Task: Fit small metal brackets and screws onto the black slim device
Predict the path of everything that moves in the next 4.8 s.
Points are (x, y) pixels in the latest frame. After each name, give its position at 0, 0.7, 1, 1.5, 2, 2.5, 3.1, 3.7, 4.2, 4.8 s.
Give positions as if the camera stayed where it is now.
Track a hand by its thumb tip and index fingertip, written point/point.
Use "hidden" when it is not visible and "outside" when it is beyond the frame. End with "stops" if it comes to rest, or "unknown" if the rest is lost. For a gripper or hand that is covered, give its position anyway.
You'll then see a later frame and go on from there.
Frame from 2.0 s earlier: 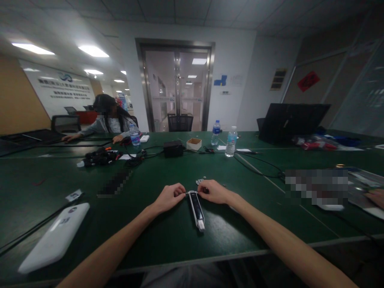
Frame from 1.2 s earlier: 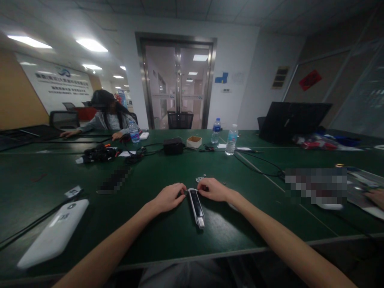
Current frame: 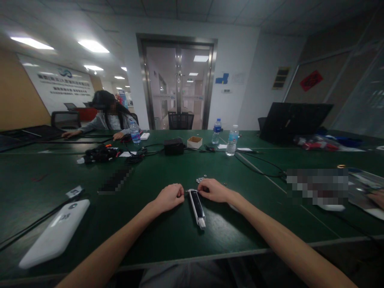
right hand: (200, 192)/(199, 193) (200, 193)/(199, 193) (200, 192)/(199, 194) (200, 192)/(199, 193) (201, 185)/(198, 179) (200, 184)/(199, 180) (200, 184)/(201, 178) (201, 186)/(201, 179) (201, 187)/(201, 179) (204, 182)/(203, 181)

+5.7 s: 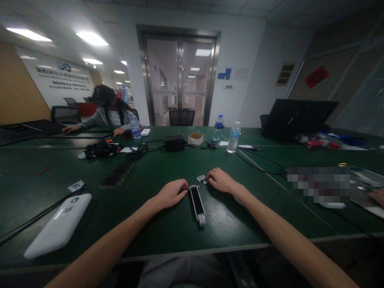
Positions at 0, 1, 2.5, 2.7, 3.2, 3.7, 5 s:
small metal bracket: (205, 182) (206, 182) (206, 192) stops
right hand: (210, 179)/(208, 180) (210, 180)/(210, 180) (207, 188)/(204, 190) (207, 186)/(205, 187) (214, 182)/(211, 183) (213, 182)/(211, 182) (205, 181)/(205, 182)

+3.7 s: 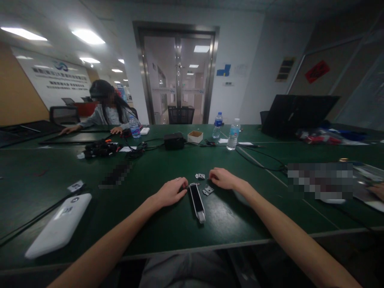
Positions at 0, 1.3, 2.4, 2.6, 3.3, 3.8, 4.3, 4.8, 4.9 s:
right hand: (213, 180)/(210, 180) (205, 179)/(205, 180) (204, 180)/(202, 180) (204, 181)/(202, 181) (202, 181)/(204, 183) (202, 181)/(204, 183) (203, 181)/(204, 183) (206, 181)/(206, 180) (205, 181)/(206, 180)

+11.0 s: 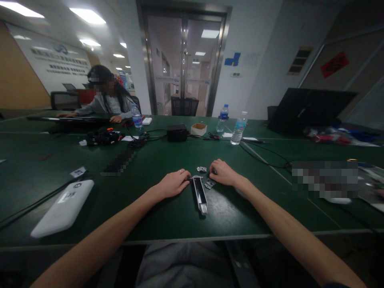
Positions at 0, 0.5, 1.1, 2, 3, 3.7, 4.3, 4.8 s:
small metal bracket: (200, 169) (200, 169) (200, 169) (200, 169) (201, 170) (201, 166) (184, 176) (183, 176)
left hand: (189, 182)/(191, 179) (189, 182)/(191, 178) (189, 182)/(191, 178) (192, 182)/(193, 181) (192, 185)/(193, 184) (192, 179)/(192, 178) (184, 171)/(184, 172) (183, 172)/(184, 172)
right hand: (210, 174)/(211, 174) (211, 173)/(209, 173) (208, 170)/(208, 172) (201, 176)/(202, 178) (205, 173)/(206, 175) (206, 168)/(204, 168) (207, 173)/(206, 175) (206, 170)/(202, 171)

